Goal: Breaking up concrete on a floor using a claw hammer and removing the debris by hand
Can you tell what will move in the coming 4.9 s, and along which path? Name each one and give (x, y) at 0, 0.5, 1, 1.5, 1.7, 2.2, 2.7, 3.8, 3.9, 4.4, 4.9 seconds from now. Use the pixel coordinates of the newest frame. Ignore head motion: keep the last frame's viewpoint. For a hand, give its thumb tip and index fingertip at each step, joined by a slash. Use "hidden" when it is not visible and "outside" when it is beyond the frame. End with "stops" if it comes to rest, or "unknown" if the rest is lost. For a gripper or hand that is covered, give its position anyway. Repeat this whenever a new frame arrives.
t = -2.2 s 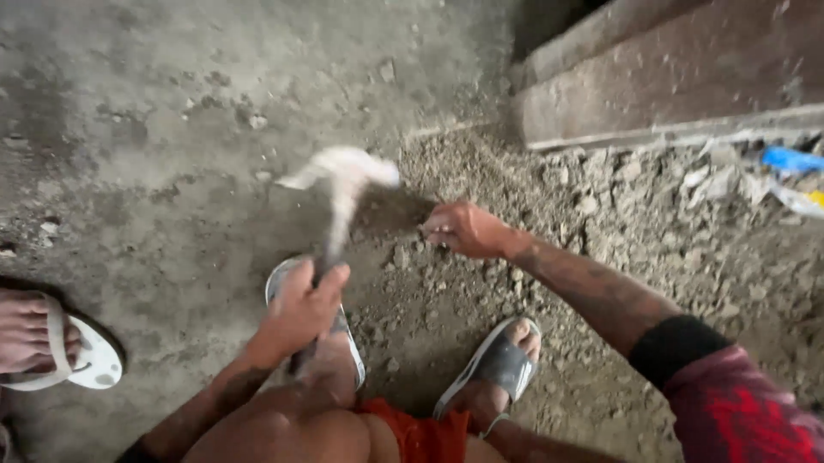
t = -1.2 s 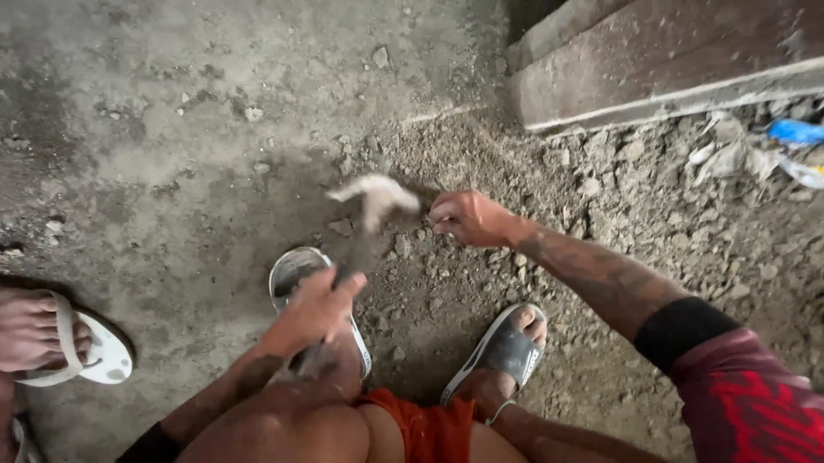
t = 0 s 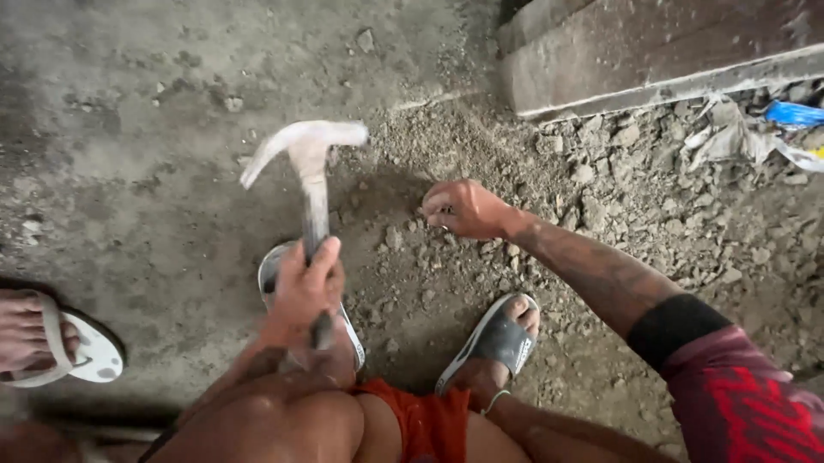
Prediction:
claw hammer: (315, 212) (307, 225) (321, 244) (314, 243) (317, 244) (319, 246) (327, 238) (445, 262) (370, 258) (419, 251) (388, 257)
long metal nail used as chisel: (435, 211) (451, 206) hidden hidden hidden hidden hidden outside outside outside outside
left hand: (332, 240)/(330, 270) (317, 262)/(313, 271) (342, 273)/(327, 298) (335, 273)/(326, 283) (339, 269)/(325, 290) (337, 268)/(331, 294) (342, 256)/(323, 273) (488, 337)/(474, 350) (464, 319)/(466, 339) (472, 304)/(472, 307) (445, 288)/(441, 301)
right hand: (427, 223)/(430, 220) (443, 212)/(439, 208) (563, 224)/(534, 210) (525, 304)/(474, 308) (519, 331)/(472, 301) (474, 260)/(474, 250) (449, 456)/(455, 439) outside outside outside outside

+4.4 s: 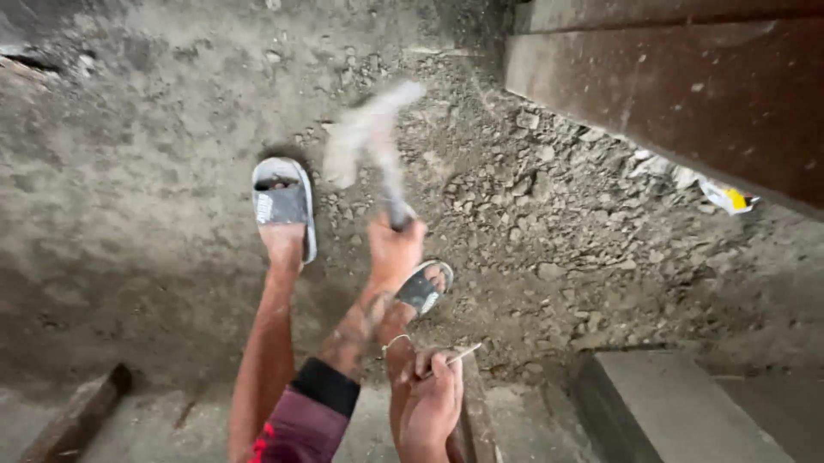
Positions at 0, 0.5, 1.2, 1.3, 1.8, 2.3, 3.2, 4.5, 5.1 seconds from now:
claw hammer: (390, 174) (368, 171) (430, 170) (418, 137) (394, 131) (359, 249) outside outside outside
long metal nail used as chisel: (455, 358) (465, 348) (462, 333) (462, 335) (440, 336) (432, 332) hidden (414, 282) (413, 281)
left hand: (416, 222)/(414, 224) (402, 206)/(396, 213) (424, 222)/(421, 224) (419, 198)/(412, 207) (402, 187)/(401, 198) (370, 300)/(373, 311) (169, 11)/(207, 77) outside outside
right hand: (434, 360)/(435, 372) (441, 348)/(447, 366) (442, 333)/(443, 350) (439, 333)/(444, 358) (424, 340)/(422, 355) (410, 334)/(403, 343) (373, 342)/(368, 334) (419, 306)/(411, 307) (417, 304)/(408, 307)

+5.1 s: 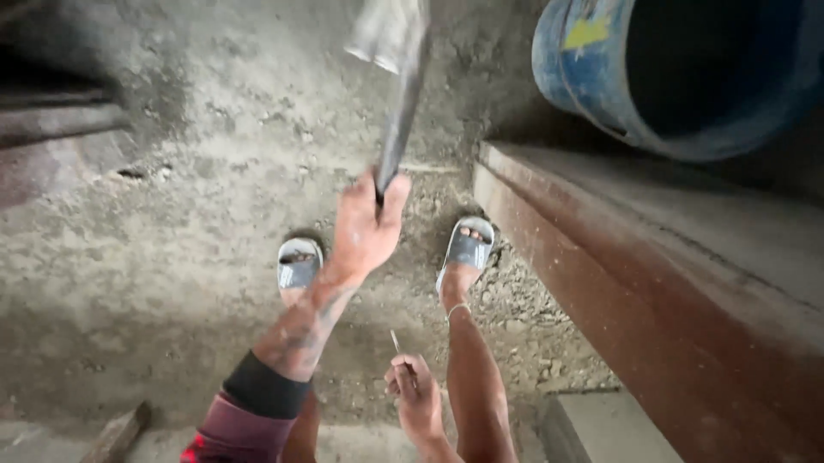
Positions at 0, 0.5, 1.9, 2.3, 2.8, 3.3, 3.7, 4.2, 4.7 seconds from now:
claw hammer: (400, 109) (433, 107) (380, 205) (418, 152) (393, 139) (346, 239) (311, 363) (249, 335) (215, 244)
long metal nail used as chisel: (398, 350) (392, 346) (384, 345) (379, 339) (395, 368) (396, 338) (395, 359) (326, 285) (302, 139)
left hand: (402, 177)/(394, 196) (433, 173)/(422, 180) (375, 233)/(371, 239) (391, 212)/(389, 192) (381, 201)/(384, 192) (346, 294)/(345, 301) (340, 404)/(337, 413) (269, 369)/(274, 387) (220, 302)/(209, 310)
right hand: (399, 366)/(394, 368) (396, 365)/(385, 366) (388, 357)/(378, 360) (382, 354)/(374, 356) (376, 359)/(386, 348) (397, 336)/(391, 336) (390, 361)/(382, 358) (308, 273)/(317, 286) (293, 133)/(295, 132)

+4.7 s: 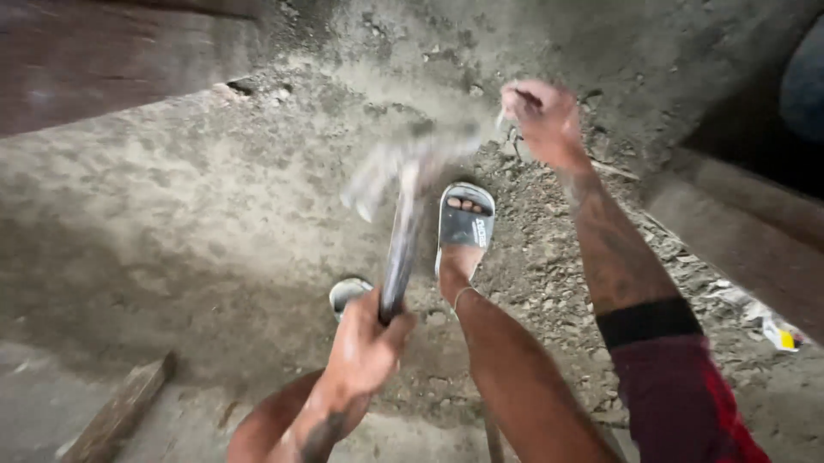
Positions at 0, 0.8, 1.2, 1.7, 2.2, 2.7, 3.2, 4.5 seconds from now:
claw hammer: (403, 234) (407, 139) (399, 137) (395, 123) (402, 129) (380, 136) (383, 154) (373, 124)
long metal nail used as chisel: (515, 105) (461, 113) (461, 111) (460, 112) (464, 120) (467, 141) (459, 134) (453, 125)
left hand: (403, 318)/(389, 327) (398, 190)/(391, 194) (397, 195)/(386, 192) (393, 188)/(381, 186) (402, 195)/(391, 187) (381, 191)/(375, 192) (382, 211)/(374, 221) (375, 177)/(367, 187)
right hand: (511, 95)/(503, 93) (454, 113)/(459, 108) (465, 119)/(461, 121) (455, 112)/(459, 114) (459, 126)/(467, 117) (480, 153)/(468, 150) (456, 131)/(453, 125) (454, 130)/(461, 130)

